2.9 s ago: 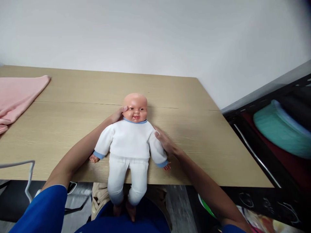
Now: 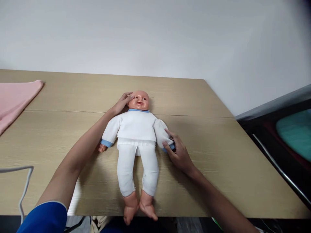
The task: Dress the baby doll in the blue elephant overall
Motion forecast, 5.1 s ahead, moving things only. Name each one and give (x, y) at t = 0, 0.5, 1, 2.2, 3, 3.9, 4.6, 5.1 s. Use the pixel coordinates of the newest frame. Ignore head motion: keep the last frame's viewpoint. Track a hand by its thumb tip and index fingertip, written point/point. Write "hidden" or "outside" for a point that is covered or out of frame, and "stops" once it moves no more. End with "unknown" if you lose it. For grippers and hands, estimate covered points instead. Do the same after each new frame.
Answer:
blue elephant overall: hidden hidden hidden (159, 207) outside outside outside outside
left hand: (134, 96)/(134, 95) (149, 113)/(148, 111) outside unknown
right hand: (163, 142)/(164, 131) (172, 139)/(173, 128) outside (177, 199)/(175, 195) outside outside outside/(161, 205) outside

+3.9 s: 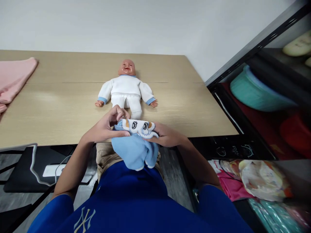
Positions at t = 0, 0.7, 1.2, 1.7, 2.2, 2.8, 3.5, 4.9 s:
blue elephant overall: (137, 142) (139, 133) (130, 145) (136, 150) (135, 148) (131, 132) (134, 113) (130, 108)
left hand: (131, 135)/(119, 122) (134, 144)/(133, 124) (125, 137)/(128, 136) (123, 150)/(125, 150) (119, 157)/(128, 146) (123, 128)/(120, 127) (126, 109)/(123, 107) (117, 108)/(116, 105)
right hand: (140, 139)/(138, 138) (143, 121)/(139, 117) (138, 156)/(132, 147) (149, 170)/(134, 156) unknown

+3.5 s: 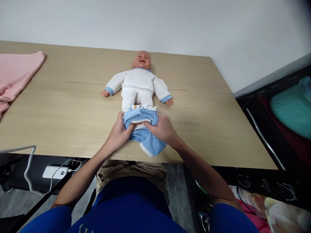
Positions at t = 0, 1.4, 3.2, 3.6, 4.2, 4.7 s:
blue elephant overall: (143, 127) (139, 120) (149, 124) (148, 118) (147, 118) (146, 132)
left hand: (134, 122)/(130, 118) (124, 119)/(123, 114) (148, 122)/(147, 122) (142, 119)/(146, 117) (150, 114)/(150, 117) (147, 131)/(148, 125)
right hand: (144, 121)/(141, 118) (139, 126)/(137, 111) (159, 136)/(147, 124) unknown

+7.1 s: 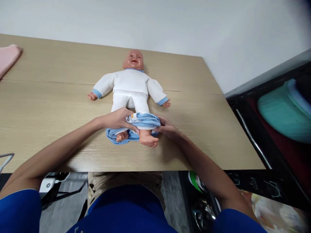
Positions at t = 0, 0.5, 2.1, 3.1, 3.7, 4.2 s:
baby doll in white clothes: (130, 91) (130, 91) (132, 94) (132, 96) stops
blue elephant overall: (136, 126) (134, 126) (133, 113) (131, 108) (130, 110) (131, 110)
left hand: (141, 133)/(131, 126) (120, 130)/(117, 124) (119, 101)/(114, 102) (115, 90)/(113, 94) (113, 97)/(115, 98) (112, 91)/(109, 95)
right hand: (151, 129)/(146, 120) (151, 115)/(150, 117) (146, 99)/(147, 101) (149, 94)/(149, 96) (151, 98)/(148, 98) (152, 98)/(154, 100)

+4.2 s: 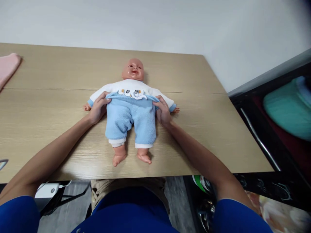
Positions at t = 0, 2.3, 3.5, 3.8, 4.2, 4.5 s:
baby doll in white clothes: (132, 104) (132, 105) (130, 104) (132, 106) (128, 103) (126, 107)
blue elephant overall: (131, 115) (132, 114) (131, 115) (130, 115) (129, 115) (125, 118)
left hand: (112, 97)/(109, 100) (110, 93)/(111, 97) (108, 94)/(108, 96) (107, 94)/(108, 96) (104, 101)/(104, 101) (92, 97)/(94, 98)
right hand: (152, 101)/(155, 103) (151, 95)/(152, 96) (106, 90)/(102, 84) (104, 97)/(100, 96) (109, 89)/(101, 84) (111, 90)/(101, 90)

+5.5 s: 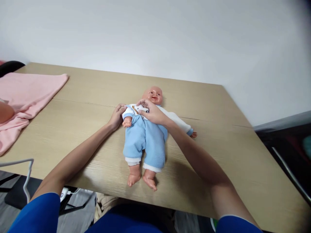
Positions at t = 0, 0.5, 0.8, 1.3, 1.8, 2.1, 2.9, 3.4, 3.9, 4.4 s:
left hand: (128, 105)/(125, 109) (133, 104)/(130, 103) (138, 101)/(136, 106) (139, 105)/(137, 105) (136, 115)/(139, 108) (135, 114)/(133, 109) (163, 114)/(164, 111) (171, 119)/(171, 118) (172, 112)/(166, 111) (165, 112)/(164, 111)
right hand: (137, 112)/(138, 105) (143, 110)/(145, 105) (145, 109)/(147, 105) (146, 107)/(148, 105) (155, 105)/(156, 104) (160, 105)/(162, 103) (188, 121)/(197, 112) (168, 117)/(178, 108) (171, 120)/(168, 121) (175, 115)/(173, 119)

